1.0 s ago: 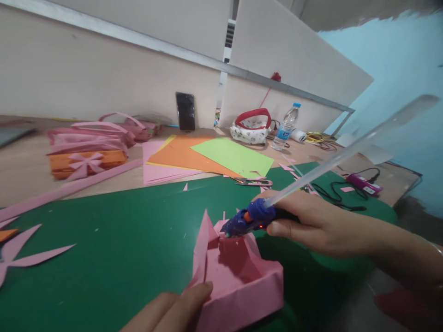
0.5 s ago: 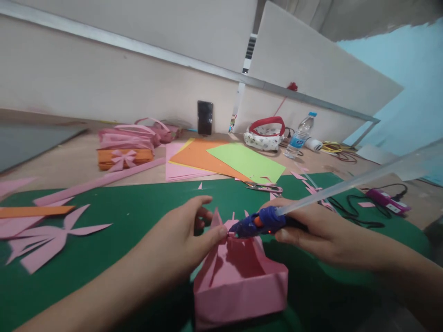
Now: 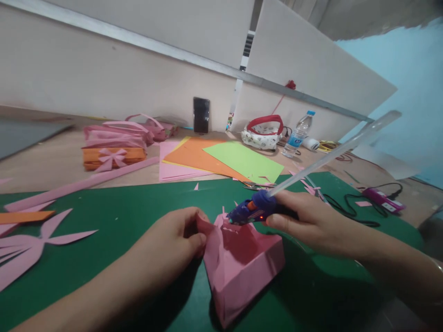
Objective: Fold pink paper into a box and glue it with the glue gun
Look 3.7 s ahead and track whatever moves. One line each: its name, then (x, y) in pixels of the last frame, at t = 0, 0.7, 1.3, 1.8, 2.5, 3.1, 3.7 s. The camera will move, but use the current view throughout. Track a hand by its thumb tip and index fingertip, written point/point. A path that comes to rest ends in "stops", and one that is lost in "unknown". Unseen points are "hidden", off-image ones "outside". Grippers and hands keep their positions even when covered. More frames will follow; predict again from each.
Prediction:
blue hot glue gun: (258, 207) (253, 201) (266, 229) (246, 246) (301, 201) (294, 200) (290, 197)
pink folded paper box: (239, 263) (243, 252) (223, 280) (210, 286) (222, 285) stops
left hand: (215, 235)/(210, 239) (212, 228)/(207, 235) (212, 230)/(213, 238) (213, 233)/(213, 238) (208, 203)/(210, 205) (209, 208)/(211, 192) (200, 206)/(196, 215)
right hand: (267, 216)/(267, 221) (261, 213)/(264, 217) (281, 242)/(275, 244) (263, 262)/(253, 259) (315, 211)/(310, 221) (306, 216)/(293, 213) (303, 207)/(287, 207)

